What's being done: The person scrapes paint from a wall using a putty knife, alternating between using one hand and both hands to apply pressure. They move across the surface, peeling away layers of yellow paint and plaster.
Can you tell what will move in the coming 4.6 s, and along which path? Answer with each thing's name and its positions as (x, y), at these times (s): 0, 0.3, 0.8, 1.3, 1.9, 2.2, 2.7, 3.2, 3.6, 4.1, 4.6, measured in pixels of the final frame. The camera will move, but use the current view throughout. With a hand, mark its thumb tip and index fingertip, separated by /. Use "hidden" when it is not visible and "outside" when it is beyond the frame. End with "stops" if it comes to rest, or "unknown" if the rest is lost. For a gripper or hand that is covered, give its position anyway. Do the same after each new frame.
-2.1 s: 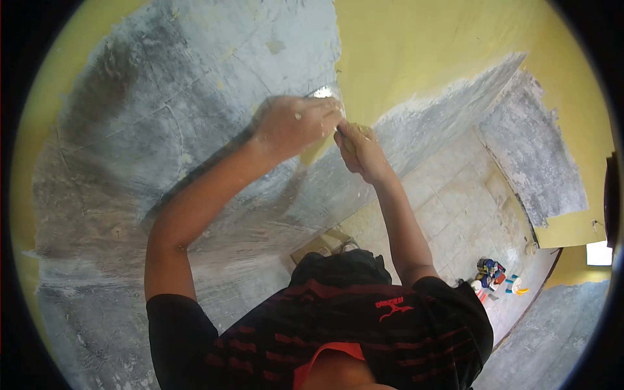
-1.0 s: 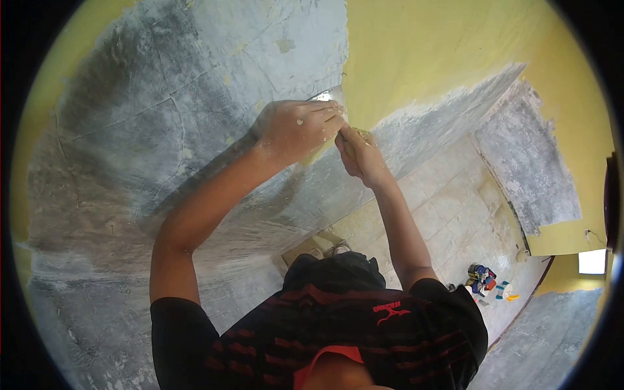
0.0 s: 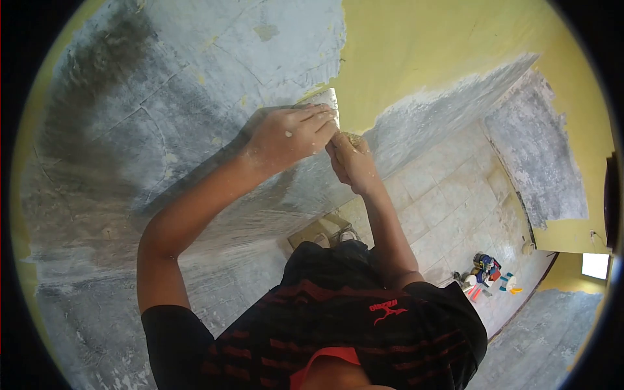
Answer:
metal putty knife: (331, 116) (331, 115) (325, 125) (324, 122) (325, 117) (325, 103) (328, 119) (324, 114) stops
left hand: (320, 128)/(328, 120) (320, 126)/(328, 121) (318, 140)/(329, 133) (316, 136)/(324, 131) (316, 131)/(318, 128) (313, 117)/(320, 114) (317, 131)/(323, 130) (315, 126)/(320, 126) (313, 132)/(318, 130) (309, 124)/(317, 121) (310, 125)/(319, 121)
right hand: (334, 127)/(334, 155) (334, 125)/(336, 155) (332, 137)/(329, 162) (337, 133)/(334, 158) (334, 129)/(334, 156) (329, 115)/(329, 143) (332, 130)/(334, 158) (327, 126)/(332, 157) (324, 132)/(330, 162) (324, 124)/(332, 154) (332, 124)/(338, 156)

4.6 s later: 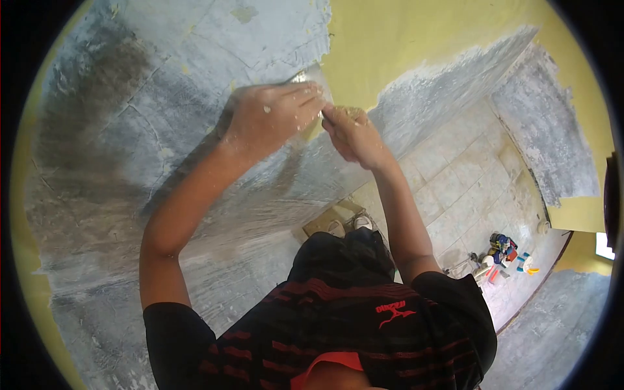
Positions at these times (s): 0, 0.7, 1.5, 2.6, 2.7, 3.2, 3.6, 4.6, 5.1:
metal putty knife: (318, 95) (323, 96) (328, 92) (334, 96) (332, 96) (365, 176) (361, 162) (319, 85) (320, 75)
left hand: (306, 104)/(314, 100) (308, 102)/(318, 99) (317, 102)/(326, 95) (325, 108)/(331, 102) (324, 110)/(331, 103) (328, 220)/(327, 201) (324, 187)/(318, 160) (317, 116)/(317, 71) (323, 130)/(305, 79)
right hand: (329, 101)/(338, 134) (324, 102)/(339, 135) (329, 99)/(337, 130) (339, 106)/(356, 134) (336, 106)/(347, 134) (361, 182)/(360, 191) (361, 175)/(356, 180) (320, 118)/(330, 88) (309, 122)/(326, 85)

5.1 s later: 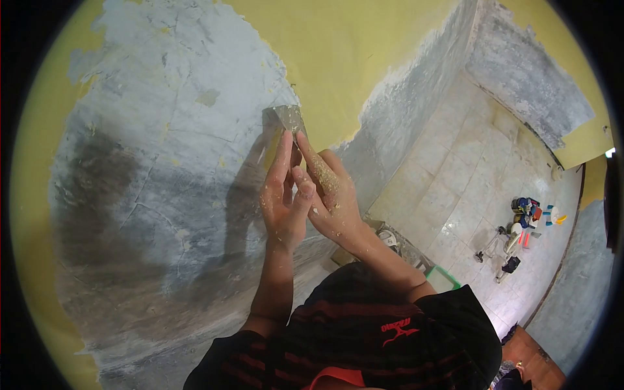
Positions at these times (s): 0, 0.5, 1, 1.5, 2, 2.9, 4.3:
metal putty knife: (293, 130) (293, 125) (294, 124) (296, 121) (297, 125) (298, 118) (311, 156)
left hand: (311, 182)/(282, 136) (322, 186)/(280, 136) (326, 190)/(284, 137) (331, 189)/(285, 136) (332, 184)/(287, 136) (333, 182)/(290, 134) (316, 231)/(293, 199)
right hand: (298, 175)/(302, 135) (296, 169)/(299, 132) (300, 162)/(300, 130) (301, 158)/(301, 127) (302, 149)/(302, 121) (312, 139)/(306, 116) (335, 169)/(323, 150)

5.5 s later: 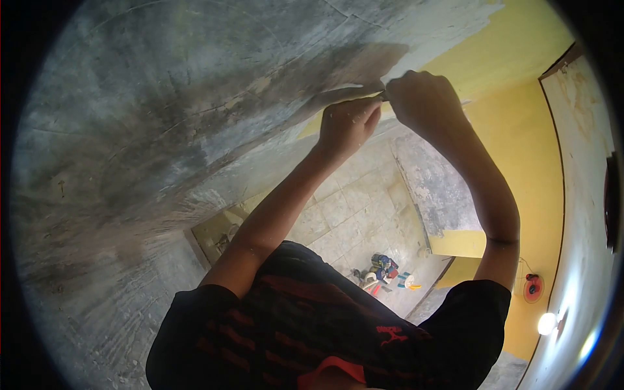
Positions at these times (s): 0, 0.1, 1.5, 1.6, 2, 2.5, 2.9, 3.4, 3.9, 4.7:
metal putty knife: (384, 96) (388, 96) (394, 100) (389, 105) (384, 128) (321, 165) (296, 154) (297, 151) (287, 155) (290, 155)
left hand: (380, 108)/(382, 103) (379, 111)/(383, 106) (386, 112)/(386, 110) (384, 118)/(384, 116) (378, 147)/(382, 139) (314, 188)/(330, 165) (288, 186)/(304, 157) (291, 187)/(303, 156) (286, 176)/(295, 158) (284, 183)/(296, 159)
right hand: (398, 94)/(399, 95) (404, 96)/(406, 99) (408, 107)/(415, 112) (398, 109)/(406, 112) (396, 142)/(400, 133) (323, 171)/(314, 182) (297, 159)/(292, 173) (298, 159)/(294, 174) (286, 162)/(277, 177) (287, 162)/(280, 181)

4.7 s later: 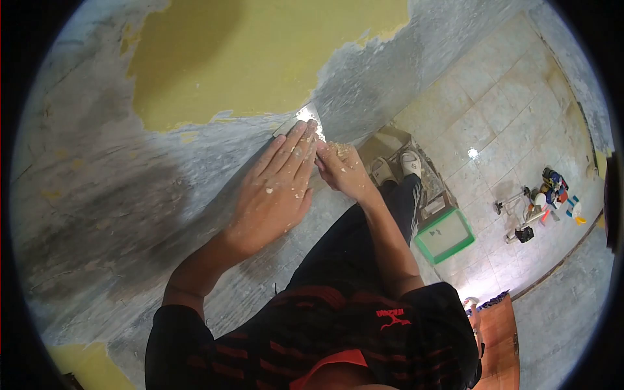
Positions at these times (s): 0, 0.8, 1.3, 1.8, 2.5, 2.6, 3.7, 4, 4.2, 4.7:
metal putty knife: (312, 130) (316, 127) (319, 130) (316, 115) (324, 127) (320, 129) (307, 136) stops
left hand: (307, 189)/(313, 142) (317, 190)/(318, 140) (328, 189)/(322, 134) (335, 188)/(321, 127) unknown
right hand: (317, 139)/(321, 170) (326, 137)/(339, 168) (328, 131)/(347, 158) (323, 124)/(341, 145) (344, 137)/(340, 145) (338, 137)/(335, 146) (327, 144)/(328, 163) (327, 141)/(327, 158) (331, 141)/(334, 158) (330, 145)/(330, 161)

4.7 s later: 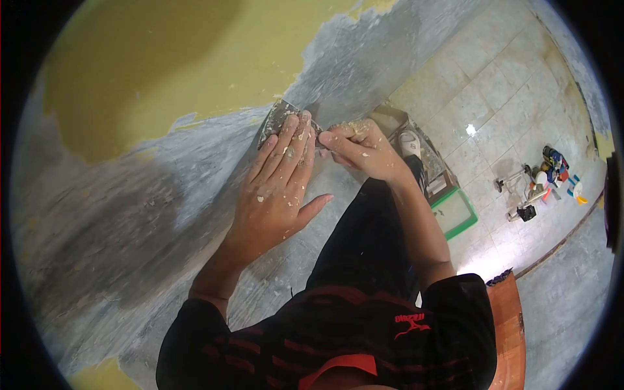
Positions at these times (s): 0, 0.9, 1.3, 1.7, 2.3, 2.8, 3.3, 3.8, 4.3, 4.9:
metal putty knife: (300, 126) (302, 125) (295, 123) (266, 125) (282, 127) (286, 129) (277, 129) (288, 133) (252, 134) (272, 140)
left hand: (328, 196)/(310, 130) (325, 200)/(311, 131) (318, 198)/(307, 131) (308, 196)/(285, 125) (314, 197)/(296, 132) (317, 204)/(300, 132) (319, 204)/(293, 131) (318, 206)/(301, 134) (303, 211)/(273, 137) (313, 225)/(289, 148)
right hand: (323, 136)/(324, 154) (318, 132)/(323, 153) (316, 133)/(325, 158) (291, 132)/(299, 156) (302, 139)/(312, 162) (307, 138)/(318, 165) (301, 141)/(315, 170) (307, 143)/(318, 170) (277, 152)/(295, 179) (294, 149)/(309, 179)

